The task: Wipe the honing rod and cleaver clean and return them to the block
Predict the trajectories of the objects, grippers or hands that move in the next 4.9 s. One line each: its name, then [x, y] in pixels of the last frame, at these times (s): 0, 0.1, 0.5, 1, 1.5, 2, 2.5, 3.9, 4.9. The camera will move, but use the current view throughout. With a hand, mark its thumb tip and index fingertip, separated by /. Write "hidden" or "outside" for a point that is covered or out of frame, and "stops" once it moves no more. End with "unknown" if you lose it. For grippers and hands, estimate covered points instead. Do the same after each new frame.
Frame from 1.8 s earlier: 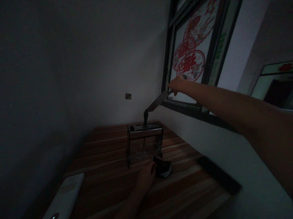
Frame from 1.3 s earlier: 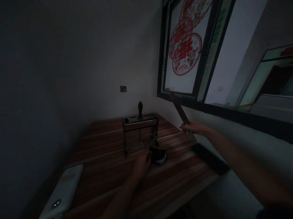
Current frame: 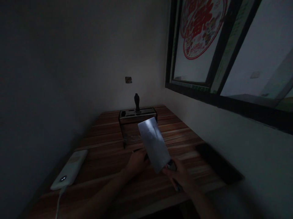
steel cleaver: [157, 150] [151, 144] [141, 140] [141, 142] [140, 148] [140, 150] [141, 153] [139, 156] [134, 144]
dark folded cloth with white edge: [145, 156] [141, 157] [128, 159] [127, 157] [122, 153] [113, 149] [123, 136] [122, 137] [140, 156]
left hand: [148, 159]/[151, 153] [141, 160]/[144, 153] [125, 165]/[128, 157] [126, 162]/[127, 158] [123, 155]/[125, 151] [111, 149]/[112, 147] [127, 143]/[129, 130] [131, 143]/[131, 130] [150, 167]/[151, 151]
right hand: [162, 169]/[165, 165] [155, 164]/[159, 161] [145, 152]/[149, 155] [146, 155]/[149, 160] [147, 161]/[150, 165] [146, 168]/[151, 166] [147, 168]/[151, 167] [145, 171]/[150, 168] [148, 171]/[150, 167]

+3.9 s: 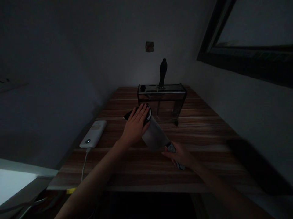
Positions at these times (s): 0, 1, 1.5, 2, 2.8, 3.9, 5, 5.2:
steel cleaver: [156, 136] [151, 123] [151, 124] [150, 124] [154, 137] [154, 137] [151, 128] [151, 128]
dark folded cloth with white edge: [140, 114] [158, 137] [161, 143] [159, 139] [135, 116] [134, 116] [161, 143] [161, 143]
left hand: [149, 122]/[151, 109] [168, 151]/[171, 135] [172, 159]/[177, 141] [170, 154]/[175, 138] [145, 121]/[146, 108] [144, 122]/[145, 109] [172, 159]/[177, 143] [172, 160]/[177, 143]

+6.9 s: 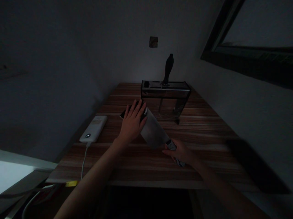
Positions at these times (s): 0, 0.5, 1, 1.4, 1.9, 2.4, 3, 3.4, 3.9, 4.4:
steel cleaver: [156, 134] [156, 134] [156, 135] [160, 138] [149, 122] [150, 123] [151, 127] [153, 131] [156, 136] [154, 135]
dark folded cloth with white edge: [135, 111] [135, 112] [139, 114] [147, 121] [160, 137] [162, 139] [166, 144] [163, 139] [141, 116] [134, 111]
left hand: [145, 117]/[146, 104] [146, 118]/[145, 104] [150, 122]/[151, 108] [159, 132]/[161, 118] [171, 151]/[175, 135] [174, 155]/[178, 138] [177, 161]/[183, 144] [173, 153]/[179, 137] [152, 124]/[156, 112] [143, 116]/[144, 103]
right hand: [162, 151]/[166, 148] [162, 151]/[167, 149] [162, 151]/[167, 149] [163, 151]/[167, 148] [166, 153]/[166, 147] [166, 153]/[164, 143] [168, 150]/[163, 141] unknown

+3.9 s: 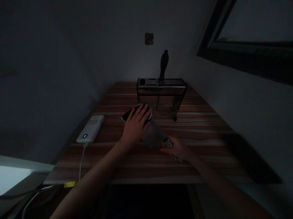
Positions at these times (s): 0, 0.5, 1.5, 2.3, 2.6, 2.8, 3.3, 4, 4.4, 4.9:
steel cleaver: [154, 134] [152, 132] [153, 132] [144, 116] [146, 121] [146, 122] [146, 122] [156, 136] [153, 133] [153, 133]
dark folded cloth with white edge: [138, 114] [130, 110] [135, 112] [154, 130] [159, 136] [159, 136] [159, 136] [144, 118] [135, 111] [134, 109]
left hand: [149, 122]/[152, 110] [140, 114]/[140, 101] [146, 121]/[148, 107] [166, 143]/[169, 129] [170, 150]/[174, 134] unknown
right hand: [160, 150]/[164, 146] [160, 150]/[164, 147] [160, 150]/[165, 146] [162, 148]/[164, 144] [165, 149]/[162, 141] [165, 149]/[160, 139] [165, 149]/[162, 139] [160, 150]/[165, 146] stops

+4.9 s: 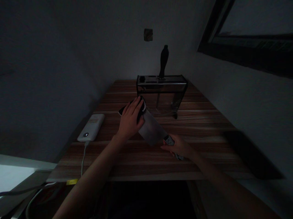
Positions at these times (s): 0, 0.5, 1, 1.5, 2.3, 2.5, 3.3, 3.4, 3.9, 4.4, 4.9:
steel cleaver: [153, 131] [154, 131] [155, 130] [144, 110] [149, 120] [151, 123] [157, 133] [155, 131] stops
dark folded cloth with white edge: [134, 107] [133, 107] [139, 111] [151, 122] [164, 136] [164, 136] [146, 116] [142, 113] [133, 107] [133, 107] [135, 108]
left hand: [142, 116]/[144, 101] [142, 114]/[145, 101] [148, 120]/[151, 107] [161, 133]/[164, 119] [172, 150]/[178, 135] [172, 150]/[178, 135] [156, 125]/[160, 112] [152, 121]/[156, 109] [141, 113]/[142, 101] [142, 113]/[143, 101] [146, 116]/[146, 103]
right hand: [161, 147]/[165, 144] [161, 148]/[165, 144] [161, 147]/[166, 143] [161, 145]/[165, 142] [165, 145]/[161, 135] unknown

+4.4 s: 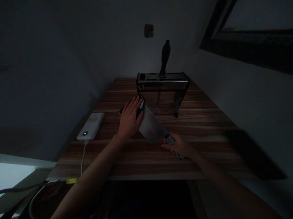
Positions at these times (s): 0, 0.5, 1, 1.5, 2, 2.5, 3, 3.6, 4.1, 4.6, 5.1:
steel cleaver: [154, 129] [154, 129] [144, 109] [148, 116] [148, 117] [159, 131] [154, 128] [155, 129] [157, 129] [148, 113] [151, 120]
dark folded cloth with white edge: [133, 105] [135, 106] [151, 120] [163, 132] [163, 132] [146, 115] hidden hidden [143, 112] [159, 129] [165, 136]
left hand: [142, 112]/[143, 100] [146, 115]/[147, 101] [162, 132]/[166, 118] [173, 146]/[178, 131] [173, 147]/[179, 132] [157, 125]/[162, 113] unknown
right hand: [162, 146]/[166, 143] [162, 145]/[166, 142] [162, 143]/[166, 141] [166, 145]/[163, 133] [166, 145]/[164, 135] [162, 144]/[165, 141] [162, 146]/[166, 142] [162, 146]/[166, 143] [162, 144]/[166, 142] [164, 143]/[165, 141] [169, 143]/[163, 133]

